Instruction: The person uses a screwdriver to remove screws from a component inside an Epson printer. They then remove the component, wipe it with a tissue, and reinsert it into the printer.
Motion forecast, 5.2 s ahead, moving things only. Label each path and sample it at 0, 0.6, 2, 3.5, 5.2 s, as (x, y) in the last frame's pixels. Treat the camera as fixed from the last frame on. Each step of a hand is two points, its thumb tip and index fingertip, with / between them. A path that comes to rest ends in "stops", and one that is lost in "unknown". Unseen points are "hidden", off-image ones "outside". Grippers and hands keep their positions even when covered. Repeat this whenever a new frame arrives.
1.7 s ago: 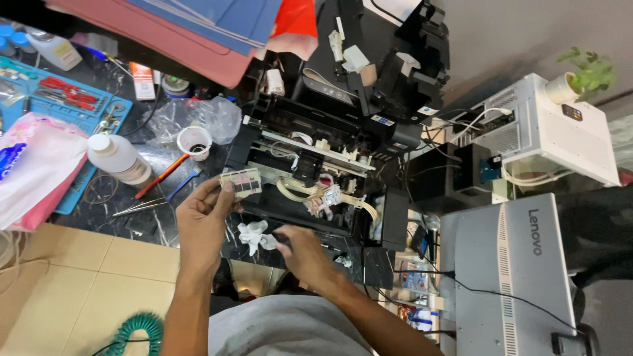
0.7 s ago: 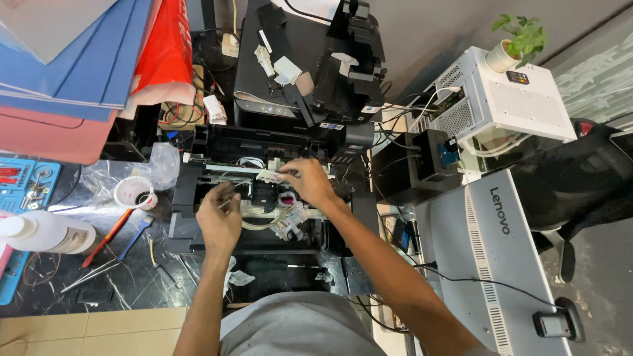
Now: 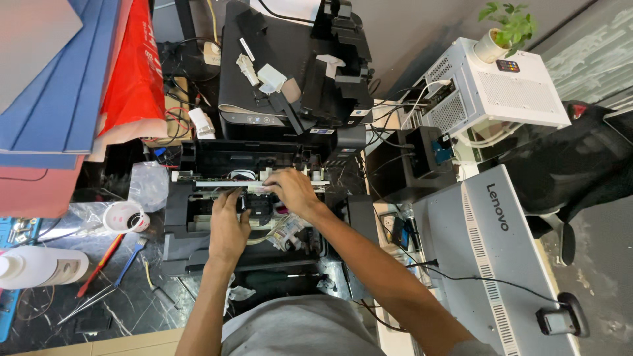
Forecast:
left hand: (246, 209)/(238, 187) (248, 207)/(238, 184) (254, 205)/(258, 186) (246, 208)/(255, 186) unknown
right hand: (265, 187)/(263, 186) (264, 188)/(263, 187) (286, 195)/(276, 183) (280, 194)/(269, 188) (262, 219)/(262, 206)

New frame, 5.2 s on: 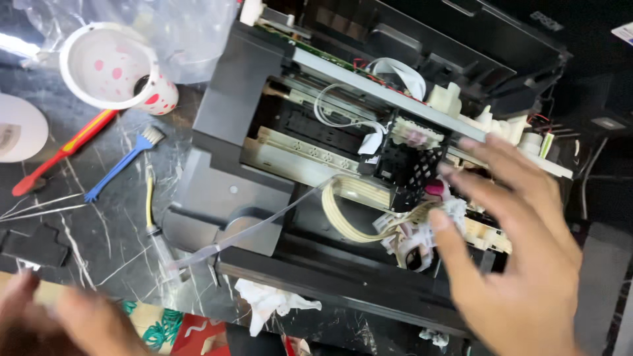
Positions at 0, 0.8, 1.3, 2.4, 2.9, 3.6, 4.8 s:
small black plastic cover plate: (35, 246) (11, 268) outside (396, 221) (405, 200) (429, 209) hidden
right hand: (433, 209)/(444, 176) (142, 341)/(120, 291) (138, 355)/(125, 279) (431, 215)/(420, 188) (448, 213)/(442, 177) (464, 238)/(473, 207) (471, 160)/(475, 158)

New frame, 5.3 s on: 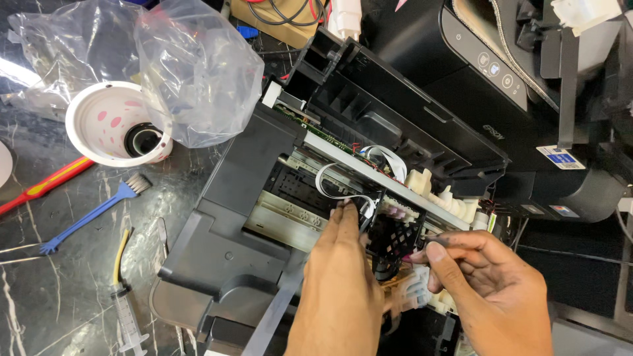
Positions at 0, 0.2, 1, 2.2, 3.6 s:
left hand: (358, 264)/(348, 203) (391, 265)/(351, 206) (375, 230)/(348, 202) (370, 248)/(369, 211) (367, 241)/(364, 221)
right hand: (431, 248)/(433, 250) (427, 249)/(430, 250) (416, 245)/(417, 240) (417, 243)/(417, 237) (413, 248)/(422, 235)

